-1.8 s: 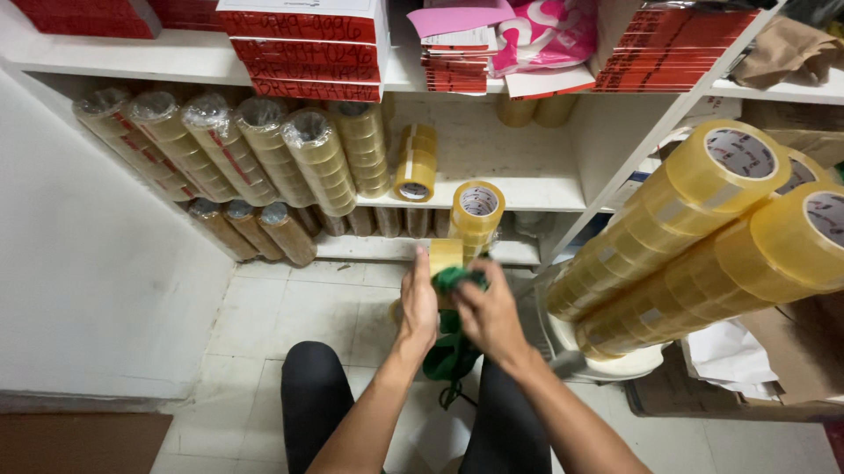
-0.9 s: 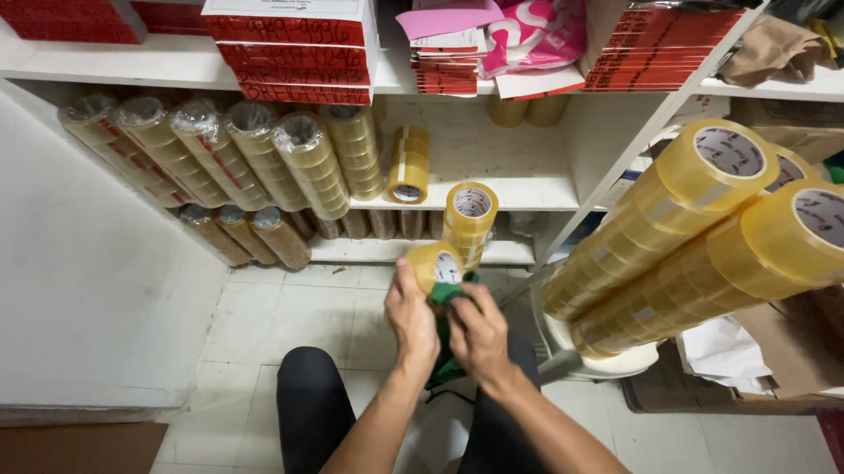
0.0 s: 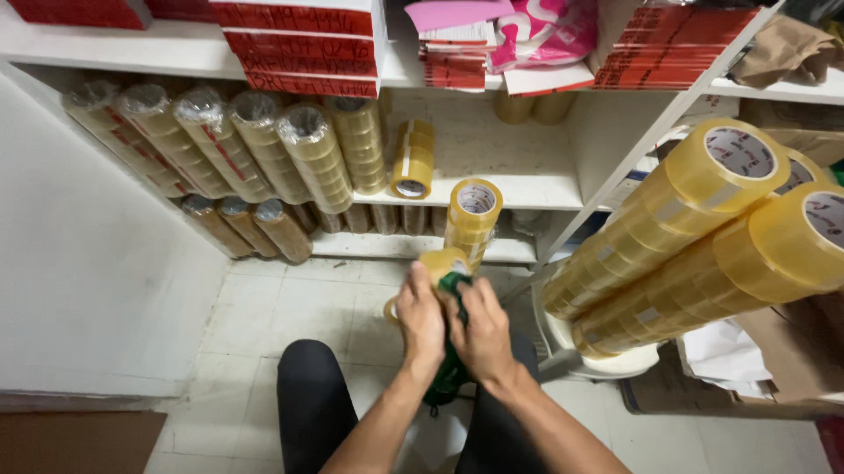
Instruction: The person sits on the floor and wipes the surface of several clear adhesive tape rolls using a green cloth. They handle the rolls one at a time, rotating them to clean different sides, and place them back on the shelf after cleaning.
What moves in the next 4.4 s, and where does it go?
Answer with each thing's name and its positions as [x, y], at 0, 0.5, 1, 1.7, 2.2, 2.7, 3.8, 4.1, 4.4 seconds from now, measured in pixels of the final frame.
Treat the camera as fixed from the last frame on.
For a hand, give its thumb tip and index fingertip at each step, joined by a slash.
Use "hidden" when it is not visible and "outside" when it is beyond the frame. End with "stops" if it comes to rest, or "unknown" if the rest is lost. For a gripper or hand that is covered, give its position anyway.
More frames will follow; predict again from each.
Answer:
clear yellowish tape roll: [444, 270] [431, 270] [435, 260] [414, 271] [390, 270] [394, 262] [399, 240] [401, 241] [396, 236]
green cloth: [451, 336] [448, 347] [455, 331] [436, 339] [418, 334] [419, 327] [436, 308] [429, 302] [422, 290]
left hand: [418, 264]/[434, 271] [399, 255]/[420, 253] [424, 268]/[440, 271] [422, 277]/[416, 267] [408, 295]/[405, 271] [405, 286]/[410, 263] [404, 255]/[408, 246] [410, 258]/[410, 250] [410, 254]/[408, 237]
right hand: [451, 296]/[453, 287] [470, 289]/[471, 286] [450, 263]/[452, 256] [439, 270]/[439, 268] [417, 285]/[423, 273] [418, 272]/[424, 267] [428, 272]/[434, 272] [423, 265]/[431, 267] [415, 245]/[429, 249]

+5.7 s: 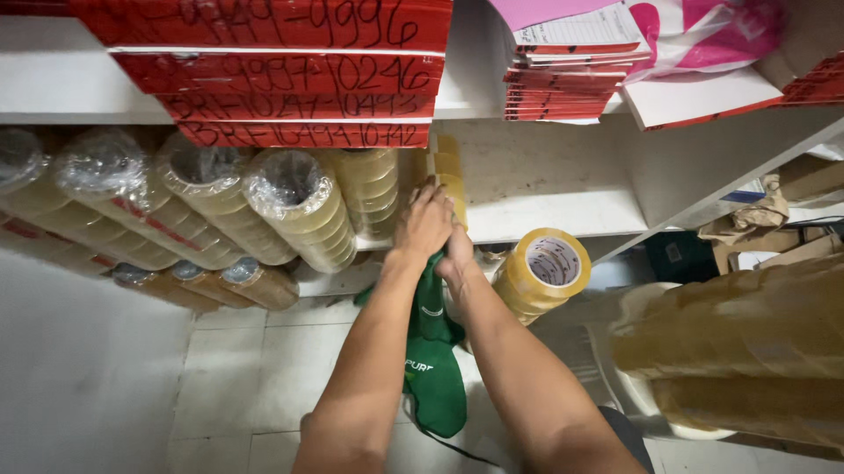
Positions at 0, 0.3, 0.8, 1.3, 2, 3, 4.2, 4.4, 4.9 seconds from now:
clear yellowish tape roll: [448, 215] [453, 212] [452, 215] [460, 253] [534, 428] outside outside outside outside
green cloth: [429, 345] [434, 340] [435, 334] [436, 357] [520, 472] outside outside outside outside
left hand: [453, 201]/[448, 185] [455, 201]/[449, 182] [442, 199]/[444, 197] [448, 212]/[437, 204] [515, 398]/[499, 378] outside outside outside outside
right hand: [430, 202]/[428, 215] [436, 206]/[432, 214] [435, 209]/[434, 212] [436, 261]/[432, 264] [551, 428]/[539, 417] [617, 443]/[604, 431] [644, 428]/[629, 429] [649, 440]/[661, 452] outside

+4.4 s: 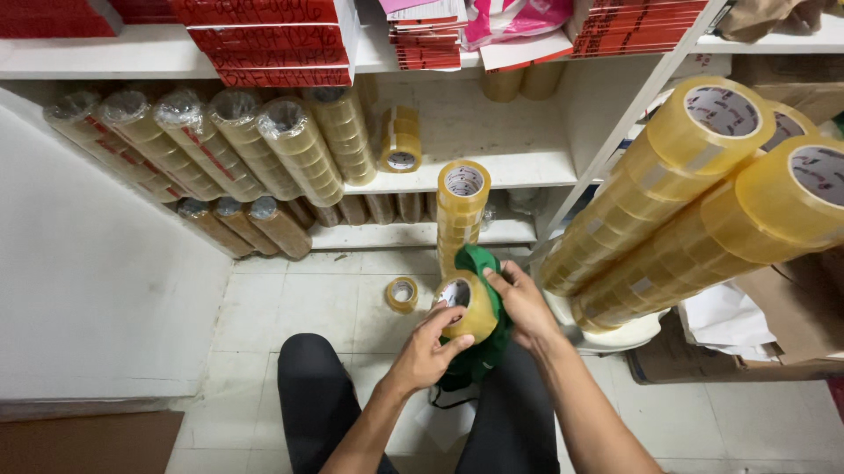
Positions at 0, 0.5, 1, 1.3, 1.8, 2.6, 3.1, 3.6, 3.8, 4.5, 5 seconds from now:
clear yellowish tape roll: [464, 307] [449, 313] [455, 304] [443, 317] [463, 304] [458, 295] [456, 301] [453, 297] [452, 296] [446, 290] [446, 291]
green cloth: [481, 332] [456, 303] [471, 320] [453, 313] [473, 343] [474, 312] [471, 321] [460, 324] [473, 323] [466, 286] [459, 293]
left hand: [470, 335]/[468, 309] [426, 258]/[452, 260] [443, 292]/[452, 282] [419, 286]/[436, 281] [458, 302]/[449, 292] [455, 284]/[446, 273] [448, 298]/[447, 283] [445, 298]/[445, 286] [452, 305]/[451, 293] [431, 254]/[429, 249] [444, 274]/[439, 244]
right hand: [483, 270]/[490, 276] [461, 313]/[459, 301] [468, 269]/[472, 270] [455, 319]/[455, 314] [475, 262]/[472, 266] [467, 255]/[472, 259] [464, 266]/[470, 268] [460, 283]/[467, 284] [461, 249]/[461, 250] [466, 265]/[469, 257] [456, 265]/[456, 259]

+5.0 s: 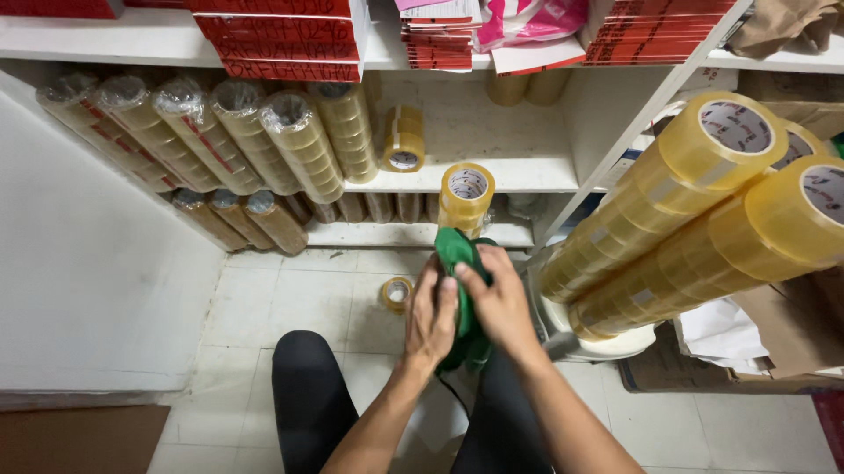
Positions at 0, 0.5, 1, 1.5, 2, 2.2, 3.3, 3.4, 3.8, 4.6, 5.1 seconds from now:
green cloth: [462, 296] [448, 323] [464, 307] [474, 330] [475, 327] [477, 311] [471, 315] [471, 314] [457, 318] [471, 315] [464, 317]
left hand: [450, 276]/[444, 246] [427, 272]/[425, 244] [452, 292]/[438, 249] [480, 324]/[459, 261] [445, 268]/[461, 277] [437, 257]/[452, 260] [442, 267]/[452, 267] [446, 272]/[453, 271] [443, 268]/[444, 275] [447, 286]/[449, 298] [444, 284]/[449, 277]
right hand: [460, 268]/[460, 261] [451, 293]/[460, 296] [461, 273]/[464, 265] [473, 255]/[464, 249] [496, 262]/[486, 262] [489, 274]/[482, 275] [465, 260]/[478, 268] [462, 256]/[478, 264] [457, 288]/[467, 296] [453, 248]/[457, 257] [468, 258]/[467, 255]

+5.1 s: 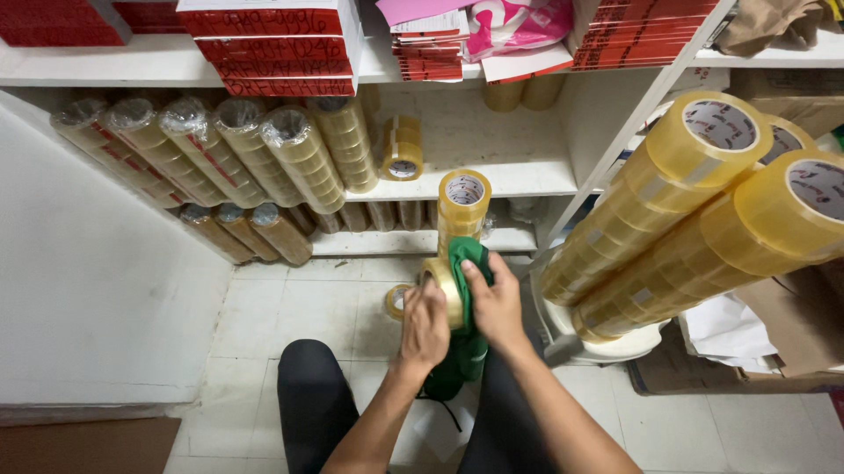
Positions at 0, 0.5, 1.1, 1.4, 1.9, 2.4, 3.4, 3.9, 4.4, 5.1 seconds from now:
clear yellowish tape roll: [442, 292] [451, 303] [449, 308] [448, 310] [448, 297] [447, 302] [432, 264] [428, 266] [445, 261] [450, 282]
green cloth: [464, 323] [467, 311] [459, 319] [459, 323] [473, 323] [467, 315] [451, 329] [457, 323] [474, 296] [476, 319]
left hand: [442, 290]/[448, 283] [441, 276]/[455, 290] [426, 282]/[455, 290] [435, 283]/[451, 287] [457, 305]/[452, 320] [437, 252]/[459, 269] [423, 272]/[436, 270] [437, 279]/[441, 276] [452, 275]/[446, 291] [452, 294]/[456, 304]
right hand: [467, 263]/[466, 261] [463, 280]/[469, 281] [449, 285]/[455, 284] [443, 274]/[450, 274] [464, 257]/[460, 260] [476, 287]/[471, 278] [455, 302]/[452, 297] [457, 273]/[454, 268] [468, 236]/[460, 224] [470, 255]/[464, 251]

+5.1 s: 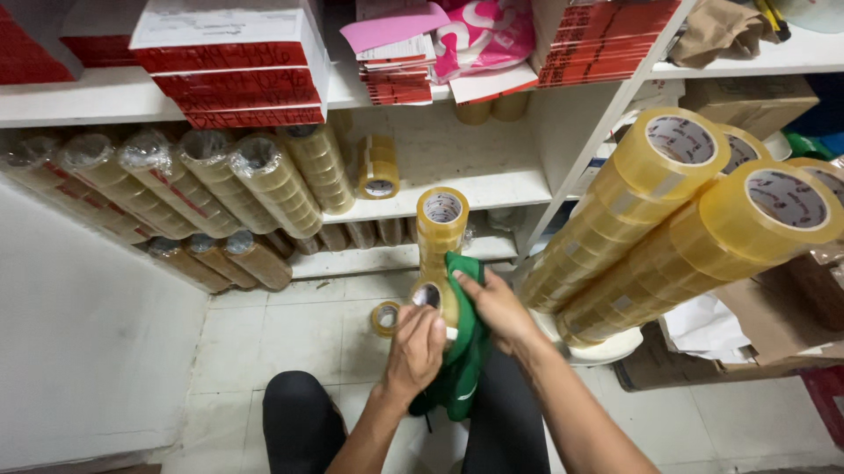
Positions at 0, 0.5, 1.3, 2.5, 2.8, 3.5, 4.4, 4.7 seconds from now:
clear yellowish tape roll: [434, 307] [422, 295] hidden hidden [430, 312] [418, 292] [439, 320] hidden
green cloth: [463, 340] [445, 351] [440, 323] [424, 330] [461, 338] [446, 333] [467, 335] [435, 352]
left hand: [437, 320]/[442, 328] [412, 276]/[421, 280] [400, 287]/[422, 291] [373, 309]/[401, 304] [457, 322]/[443, 324] [413, 284]/[446, 286] [449, 335]/[454, 317] [412, 312]/[434, 307]
right hand: [453, 276]/[446, 272] [449, 323]/[446, 315] [438, 309]/[435, 301] [425, 336]/[425, 316] [442, 272]/[439, 290] [439, 328]/[434, 301] [457, 281]/[452, 290] [441, 332]/[433, 305]

